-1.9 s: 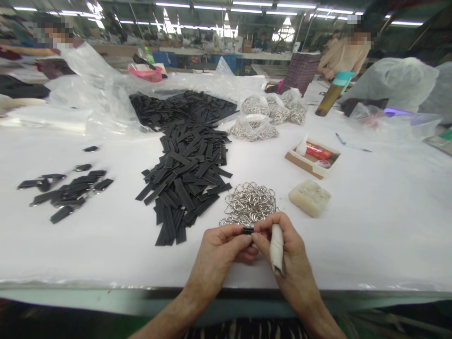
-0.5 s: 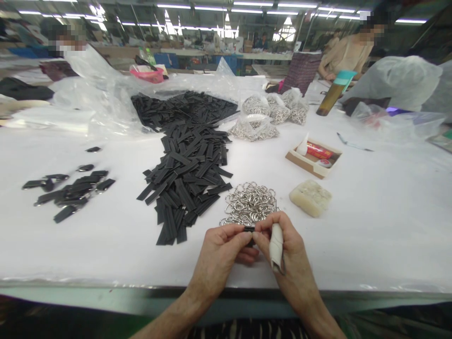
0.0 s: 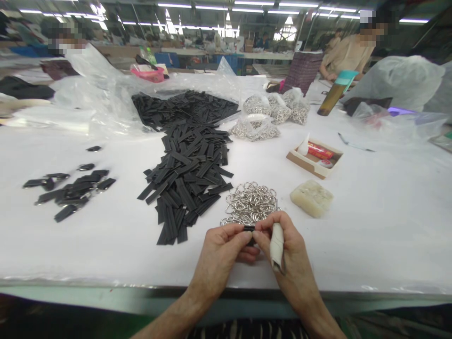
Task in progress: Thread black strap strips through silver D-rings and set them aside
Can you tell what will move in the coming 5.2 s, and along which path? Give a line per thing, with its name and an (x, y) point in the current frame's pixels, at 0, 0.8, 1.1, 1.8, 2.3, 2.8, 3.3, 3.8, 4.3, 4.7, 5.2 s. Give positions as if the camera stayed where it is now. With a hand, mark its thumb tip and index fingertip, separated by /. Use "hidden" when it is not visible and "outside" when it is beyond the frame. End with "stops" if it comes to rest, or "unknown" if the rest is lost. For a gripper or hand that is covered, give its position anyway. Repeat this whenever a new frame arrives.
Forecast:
awl with white wrapped handle: (278, 244) (352, 247) (381, 244) (394, 232) (378, 214) (371, 212) (390, 222) (351, 239) (340, 236) (336, 235) (360, 227)
folded black strap with D-ring: (249, 232) (249, 232) (255, 230) (259, 225) (263, 224) (262, 225) (262, 228) (263, 230) (265, 231) (266, 233) (264, 236)
left hand: (256, 232)/(258, 240) (254, 228)/(256, 237) (262, 224)/(261, 233) (267, 221)/(266, 229) (270, 221)/(268, 230) (269, 222)/(267, 231) (267, 225)/(268, 235) (268, 226)/(271, 235) (271, 229)/(273, 238) (271, 230)/(274, 239) (270, 232)/(271, 244)
right hand: (257, 228)/(265, 231) (324, 224)/(306, 218) (343, 214)/(339, 226) (358, 205)/(353, 220) (349, 191)/(348, 209) (343, 194)/(345, 210) (352, 199)/(354, 213) (319, 216)/(320, 237) (310, 216)/(314, 237) (302, 218)/(307, 238) (328, 210)/(330, 227)

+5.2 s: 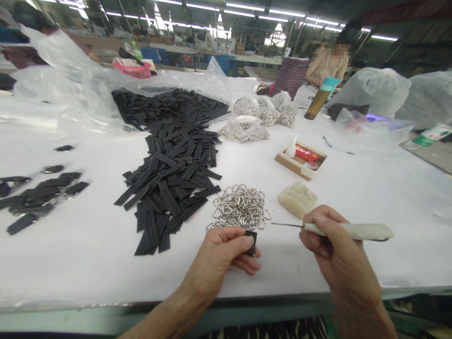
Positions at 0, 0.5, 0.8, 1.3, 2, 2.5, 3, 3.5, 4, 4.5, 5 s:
awl with white wrapped handle: (343, 231) (335, 239) (336, 242) (333, 250) (305, 257) (298, 259) (291, 262) (272, 261) (268, 258) (257, 249) (252, 239)
folded black strap with D-ring: (251, 242) (249, 243) (249, 243) (241, 243) (204, 241) (187, 245) hidden hidden hidden hidden hidden
black strap strip: (207, 192) (207, 192) (207, 192) (207, 192) (207, 192) (207, 192) (207, 192) (207, 192) (200, 209) (203, 207) (209, 211)
left hand: (257, 238)/(258, 251) (256, 238)/(257, 250) (254, 240)/(256, 251) (246, 240)/(248, 247) (209, 237)/(210, 240) (189, 239)/(189, 241) (46, 204)/(14, 183) (201, 210)/(211, 199) (186, 223)/(200, 220) (196, 215)/(201, 211) (203, 215)/(207, 220)
right hand: (312, 214)/(315, 231) (305, 219)/(306, 238) (304, 221)/(303, 237) (293, 229)/(292, 230) (271, 239)/(275, 230) unknown

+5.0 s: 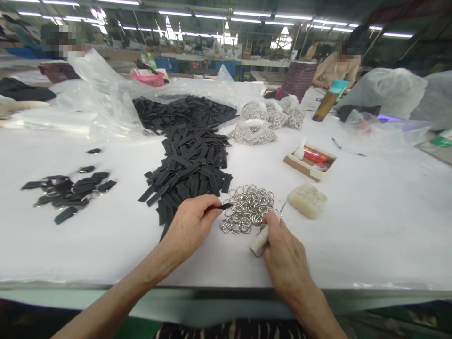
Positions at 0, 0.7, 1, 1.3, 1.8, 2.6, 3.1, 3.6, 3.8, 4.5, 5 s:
awl with white wrapped handle: (263, 235) (286, 241) (275, 242) (277, 255) (282, 256) (281, 257) (297, 267) (272, 272) (276, 279) (280, 254) (282, 252)
black strap strip: (223, 207) (241, 243) (243, 250) (248, 257) (249, 254) (245, 257) (246, 241) (252, 238) (251, 240) (251, 233) (251, 234)
silver D-ring: hidden (264, 234) (259, 238) (260, 250) (265, 246) (259, 252) (246, 235) (252, 234) (253, 238) (254, 242) (254, 246)
left hand: (219, 210)/(222, 215) (246, 239)/(247, 238) (248, 248)/(254, 250) (244, 256)/(253, 264) (252, 254)/(255, 255) (247, 258)/(251, 257) (249, 239)/(247, 223) (251, 239)/(247, 228) (253, 233)/(246, 231) (254, 238)/(257, 237) (254, 238)/(259, 239)
right hand: (277, 245)/(262, 228) (271, 228)/(274, 231) (264, 234)/(265, 237) (263, 243)/(263, 246) (270, 243)/(266, 245) (266, 244)/(263, 248) (273, 242)/(275, 246) (265, 254)/(256, 264) (266, 259)/(262, 271) (258, 239)/(264, 241) (258, 237)/(265, 234)

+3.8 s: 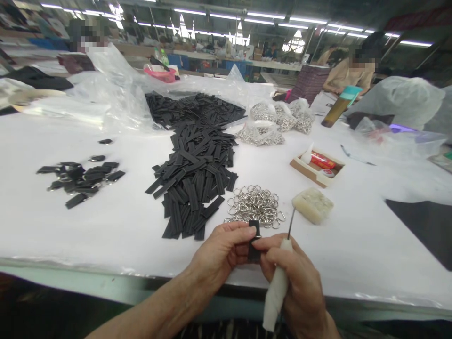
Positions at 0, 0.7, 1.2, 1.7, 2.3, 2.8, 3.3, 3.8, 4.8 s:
awl with white wrapped handle: (278, 280) (282, 255) (285, 253) (283, 257) (283, 257) (283, 262) stops
silver D-ring: (256, 237) (257, 241) (257, 246) (257, 250) hidden hidden hidden hidden hidden
left hand: (257, 232)/(249, 229) (258, 237)/(260, 237) (257, 237)/(262, 239) (259, 243)/(260, 240) (261, 244)/(265, 247) (257, 238)/(255, 244) (256, 237)/(255, 245) (256, 240)/(259, 246) (258, 242)/(261, 249)
right hand: (269, 260)/(264, 270) (261, 238)/(268, 241) (261, 237)/(268, 234) (264, 236)/(268, 238) (262, 239)/(269, 243) (260, 240)/(265, 243) (259, 241)/(263, 242) (260, 242)/(264, 243) (261, 238)/(265, 241)

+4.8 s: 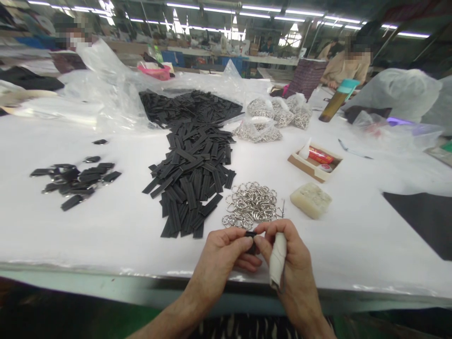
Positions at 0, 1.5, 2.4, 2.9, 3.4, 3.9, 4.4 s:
awl with white wrapped handle: (278, 256) (277, 256) (278, 275) (265, 280) (259, 283) (261, 284) (307, 270)
black strap strip: (251, 238) (250, 238) (245, 233) (243, 233) (243, 232) (242, 233) (245, 228)
left hand: (256, 239)/(259, 245) (255, 236)/(259, 240) (252, 230)/(249, 233) (251, 229)/(250, 233) (248, 229)/(247, 233) (249, 230)/(247, 234) (255, 224)/(252, 231)
right hand: (259, 235)/(264, 237) (259, 236)/(266, 238) (261, 246)/(265, 253) (255, 255)/(250, 257) (256, 261)/(246, 257) (255, 259)/(246, 258) (282, 254)/(280, 240)

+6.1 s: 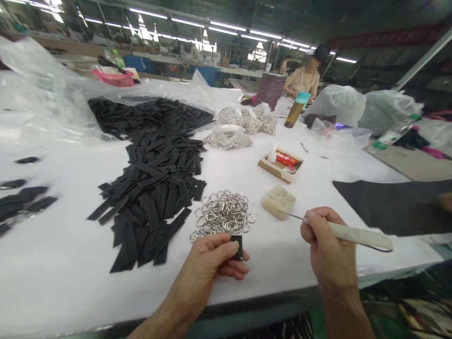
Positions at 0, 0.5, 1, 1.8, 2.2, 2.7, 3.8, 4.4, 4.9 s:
awl with white wrapped handle: (343, 233) (301, 243) (292, 242) (302, 241) (319, 241) (269, 270) (259, 274) (260, 268) (252, 271)
black strap strip: (237, 248) (234, 248) (235, 249) (238, 257) (229, 255) (227, 252) (222, 257) hidden hidden
left hand: (243, 244)/(240, 253) (240, 244)/(240, 252) (240, 244)/(242, 252) (241, 249)/(243, 261) (234, 250)/(234, 263) (231, 247)/(236, 256) (224, 253)/(229, 262) (35, 218)/outside (165, 238)/(170, 231)
right hand: (306, 211)/(309, 226) (273, 228)/(276, 244) (266, 229)/(272, 247) (274, 230)/(284, 248) (289, 223)/(288, 225) (242, 247)/(246, 247) (235, 253)/(240, 255) (236, 248)/(241, 252) (231, 252)/(235, 257)

